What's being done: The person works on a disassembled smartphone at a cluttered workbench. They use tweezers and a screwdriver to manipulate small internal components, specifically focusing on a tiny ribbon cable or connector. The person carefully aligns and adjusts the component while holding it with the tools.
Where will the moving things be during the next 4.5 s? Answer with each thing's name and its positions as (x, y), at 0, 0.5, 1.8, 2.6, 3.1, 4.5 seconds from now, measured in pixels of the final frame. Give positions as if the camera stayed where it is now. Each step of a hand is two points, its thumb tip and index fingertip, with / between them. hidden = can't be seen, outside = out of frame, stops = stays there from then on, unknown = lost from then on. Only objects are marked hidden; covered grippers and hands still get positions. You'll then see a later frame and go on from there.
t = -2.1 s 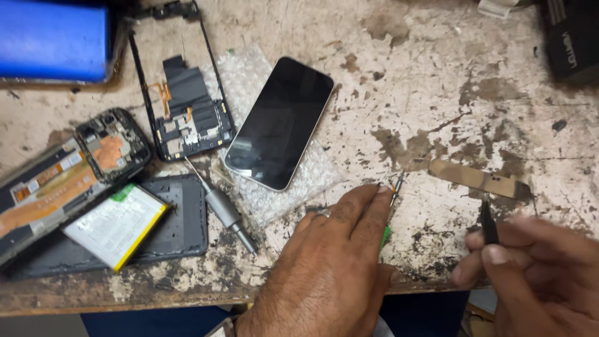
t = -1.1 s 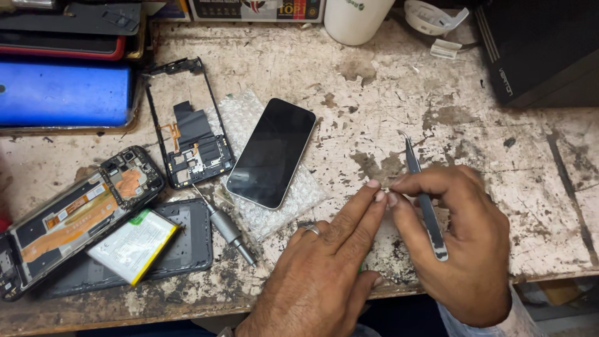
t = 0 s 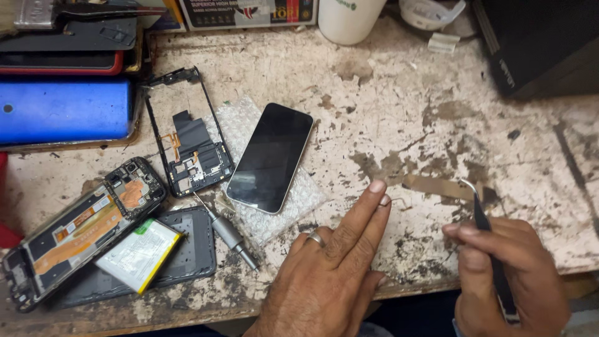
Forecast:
black curved tweezers: (490, 248) (485, 246) (432, 213) (471, 234) (448, 252) (457, 250)
tiny orange ribbon cable: (388, 199) (410, 209) (387, 200) (372, 194) stops
left hand: (376, 284)/(382, 207) (385, 275)/(392, 206) (377, 278)/(380, 204) (374, 262)/(362, 191) (375, 260)/(362, 190) (382, 262)/(361, 191)
right hand: (469, 236)/(474, 229) (448, 228)/(465, 221) (401, 204)/(399, 198) (449, 224)/(449, 206) (420, 240)/(430, 226) (429, 232)/(433, 219)

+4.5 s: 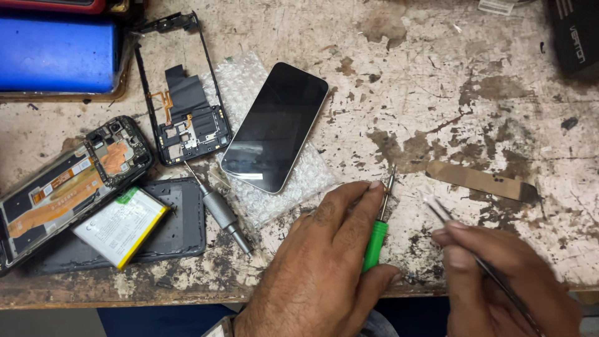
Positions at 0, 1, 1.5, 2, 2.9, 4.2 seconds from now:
black curved tweezers: (487, 269) (461, 256) (458, 256) (461, 255) (478, 260) (462, 325)
green-handled screwdriver: (375, 245) (378, 248) (379, 249) (382, 249) (378, 249) (396, 241)
tiny orange ribbon cable: (387, 193) (388, 192) (390, 193) (391, 190) (391, 186) (427, 183)
left hand: (393, 272)/(376, 186) (392, 278)/(376, 182) (393, 277)/(376, 183) (397, 281)/(377, 181) (401, 283)/(375, 179) (426, 275)/(408, 186)
right hand: (454, 242)/(461, 227) (424, 235)/(441, 225) (413, 231)/(433, 219) (426, 237)/(450, 226) (456, 254)/(474, 234) outside

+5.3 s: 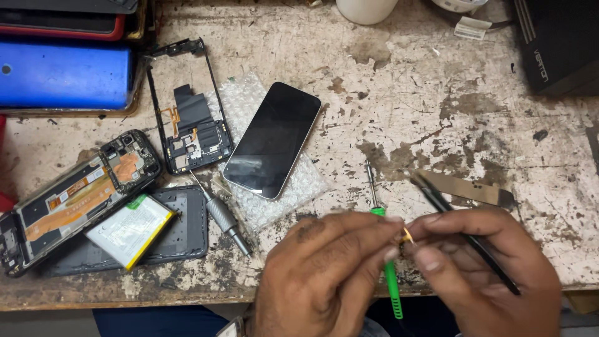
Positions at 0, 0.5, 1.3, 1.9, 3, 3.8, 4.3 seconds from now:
black curved tweezers: (467, 236) (462, 241) (496, 174) (459, 150) (446, 159) (447, 167) (446, 169)
tiny orange ribbon cable: (407, 235) (400, 249) (376, 202) (361, 171) (360, 168) stops
left hand: (387, 256)/(396, 231) (383, 259)/(380, 233) (353, 194)/(342, 198) (351, 164)/(336, 180) (353, 165)/(339, 173) (353, 169)/(336, 171) (351, 170)/(334, 171)
right hand: (435, 256)/(442, 235) (427, 253)/(444, 239) (513, 181)/(486, 157) (444, 156)/(444, 144) (428, 167)/(430, 154) (423, 177)/(423, 168) (422, 182)/(422, 173)

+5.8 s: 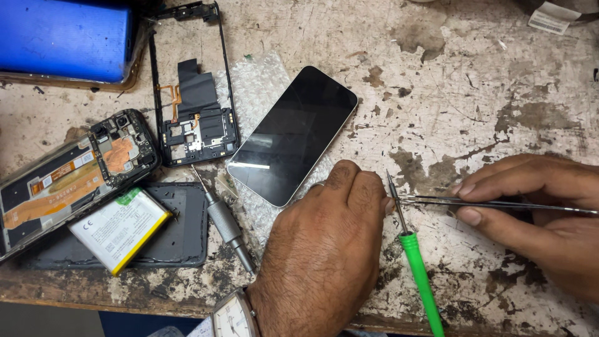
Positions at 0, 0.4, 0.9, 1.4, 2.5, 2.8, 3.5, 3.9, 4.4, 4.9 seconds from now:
left hand: (389, 214)/(367, 203) (383, 217)/(364, 205) (380, 216)/(364, 205) (376, 219)/(364, 205) (369, 218)/(362, 204) (379, 212)/(363, 205) (362, 224)/(365, 206) stops

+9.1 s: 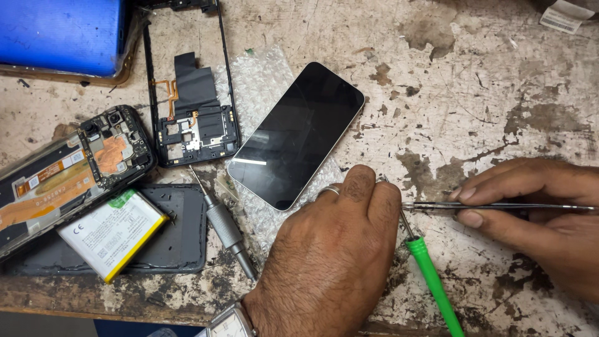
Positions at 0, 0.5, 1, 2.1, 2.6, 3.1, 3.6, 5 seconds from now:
black curved tweezers: (503, 206) (502, 206) (504, 207) (504, 206) (505, 207) (512, 203) (515, 198) (575, 282)
left hand: (374, 224)/(372, 212) (372, 224)/(370, 211) (374, 225)/(371, 213) (372, 223)/(369, 213) (374, 225)/(372, 212) (367, 224)/(368, 212) (367, 226)/(368, 207) (390, 226)/(370, 221)
right hand: (469, 215)/(469, 203) (468, 215)/(469, 202) (470, 217)/(470, 204) (474, 215)/(473, 204) (476, 218)/(477, 207) (481, 215)/(486, 200) (488, 208)/(493, 190) (557, 278)/(569, 268)

